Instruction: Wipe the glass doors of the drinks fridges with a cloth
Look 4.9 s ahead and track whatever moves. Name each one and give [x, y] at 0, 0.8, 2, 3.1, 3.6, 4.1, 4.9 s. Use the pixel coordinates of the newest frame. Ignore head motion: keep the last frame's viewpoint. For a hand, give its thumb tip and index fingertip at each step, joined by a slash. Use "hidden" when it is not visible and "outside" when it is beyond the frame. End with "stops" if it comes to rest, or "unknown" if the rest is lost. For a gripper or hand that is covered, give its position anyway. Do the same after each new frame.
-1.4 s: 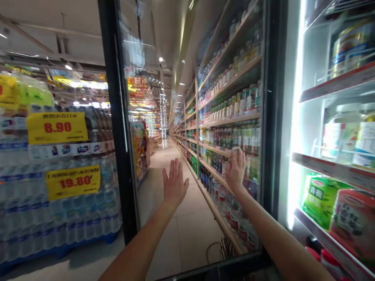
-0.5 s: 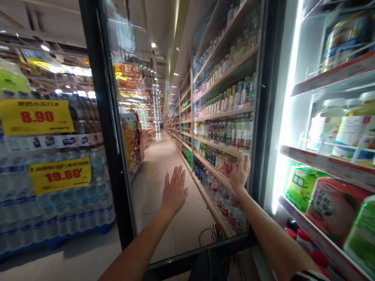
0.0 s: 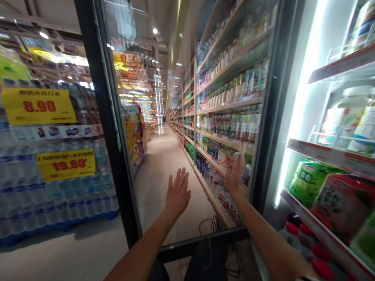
small white cloth: [238, 159] [207, 161] [141, 196] [191, 174] [204, 177] [216, 167] [232, 164]
left hand: [189, 189]/[188, 173] [173, 189]/[171, 173] [131, 205]/[130, 186] [172, 200]/[173, 181] [185, 196]/[187, 179] [195, 191]/[197, 174] [206, 187]/[209, 173]
right hand: [228, 168]/[232, 156] [202, 174]/[199, 162] [146, 202]/[136, 196] [193, 184]/[186, 173] [203, 184]/[197, 173] [214, 176]/[214, 164] [227, 172]/[232, 161]

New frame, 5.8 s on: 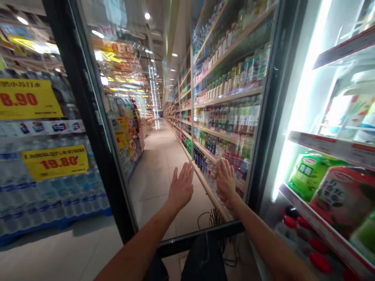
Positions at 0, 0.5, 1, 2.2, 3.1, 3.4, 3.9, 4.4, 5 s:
small white cloth: [221, 165] [214, 165] [229, 154] [249, 150] [225, 145] [191, 158] [203, 148] [187, 149] [175, 139]
left hand: [192, 183]/[194, 167] [182, 185]/[185, 169] [182, 186]/[184, 169] [182, 186]/[184, 169] [174, 178]/[174, 161] [173, 178]/[173, 161] [172, 177]/[170, 159] [163, 174]/[162, 155] [141, 177]/[139, 158]
right hand: [219, 173]/[219, 161] [209, 174]/[208, 162] [222, 164]/[224, 152] [243, 154]/[249, 143] [215, 156]/[217, 143] [193, 165]/[187, 154] [206, 155]/[202, 143] [190, 157]/[183, 147] [172, 153]/[165, 140]

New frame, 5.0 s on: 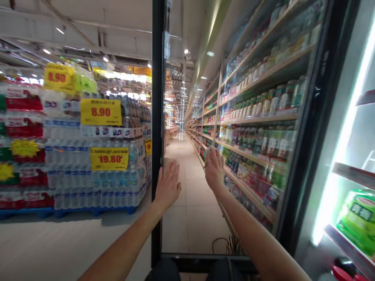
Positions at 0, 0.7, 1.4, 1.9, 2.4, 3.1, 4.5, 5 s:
small white cloth: [210, 154] [168, 168] [202, 148] [222, 157] [239, 152] [272, 154] [255, 134] [226, 134]
left hand: [179, 182]/[179, 165] [161, 179]/[161, 162] [176, 171]/[177, 153] [198, 171]/[200, 154] [209, 168]/[210, 152] [212, 167]/[210, 152] [202, 158]/[201, 144] [192, 158]/[190, 143]
right hand: [206, 165]/[202, 153] [170, 175]/[163, 166] [200, 156]/[195, 146] [223, 162]/[219, 151] [237, 161]/[234, 150] [264, 161]/[268, 150] [246, 144]/[249, 131] [223, 145]/[221, 132]

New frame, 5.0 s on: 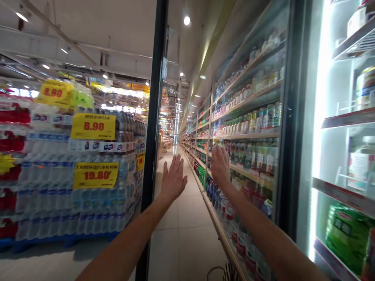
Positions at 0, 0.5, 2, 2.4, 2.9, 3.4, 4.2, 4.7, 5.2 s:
small white cloth: [217, 151] [190, 155] [210, 132] [222, 134] [226, 144] [254, 140] [221, 133] [207, 131] [197, 119]
left hand: [185, 175]/[183, 160] [175, 174]/[174, 158] [177, 160]/[178, 143] [193, 161]/[194, 146] [201, 161]/[200, 148] [210, 163]/[211, 149] [193, 149]/[191, 136] [181, 147]/[179, 134] [164, 141]/[161, 126]
right hand: [215, 162]/[213, 150] [192, 163]/[186, 151] [205, 144]/[202, 133] [219, 144]/[216, 133] [230, 151]/[225, 141] [252, 150]/[250, 140] [228, 141]/[223, 130] [209, 138]/[204, 129] [191, 130]/[187, 119]

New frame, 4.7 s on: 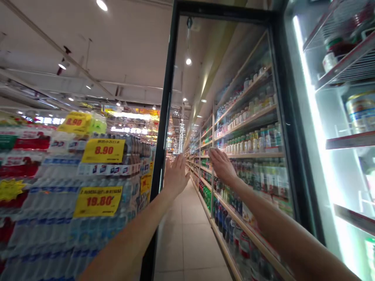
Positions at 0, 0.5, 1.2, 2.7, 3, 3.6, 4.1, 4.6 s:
small white cloth: [213, 154] [202, 143] [168, 160] [222, 181] [240, 167] [244, 185] [260, 190] [279, 203]
left hand: [188, 171]/[185, 158] [171, 166]/[168, 152] [164, 169]/[162, 153] [204, 195]/[204, 177] [211, 199]/[211, 182] [220, 209]/[221, 191] [218, 214]/[219, 197] [222, 228]/[224, 210]
right hand: [215, 161]/[209, 152] [197, 154]/[193, 143] [172, 169]/[164, 163] [224, 188]/[216, 179] [237, 182]/[231, 170] [249, 196]/[241, 184] [256, 201]/[253, 188] [267, 212]/[270, 198]

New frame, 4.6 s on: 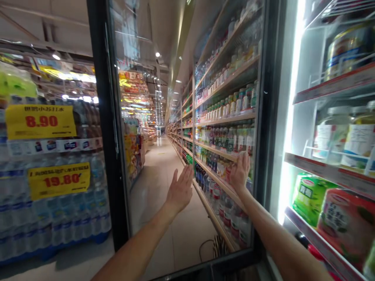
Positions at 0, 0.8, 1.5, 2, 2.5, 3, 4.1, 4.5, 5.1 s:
small white cloth: [243, 158] [246, 173] [190, 185] [164, 185] [142, 200] [157, 204] [197, 182] [205, 180] [222, 178]
left hand: [191, 186]/[194, 171] [191, 198]/[194, 181] [169, 206]/[172, 187] [137, 221]/[139, 200] [119, 247]/[124, 222] [138, 239]/[142, 215] [173, 210]/[176, 191] [182, 205]/[186, 188] [196, 198]/[201, 183]
right hand: [232, 167]/[235, 155] [235, 181]/[239, 169] [194, 194]/[185, 183] [167, 201]/[157, 192] [144, 222]/[132, 215] [162, 211]/[151, 204] [197, 194]/[192, 182] [204, 193]/[202, 181] [219, 187]/[219, 175]

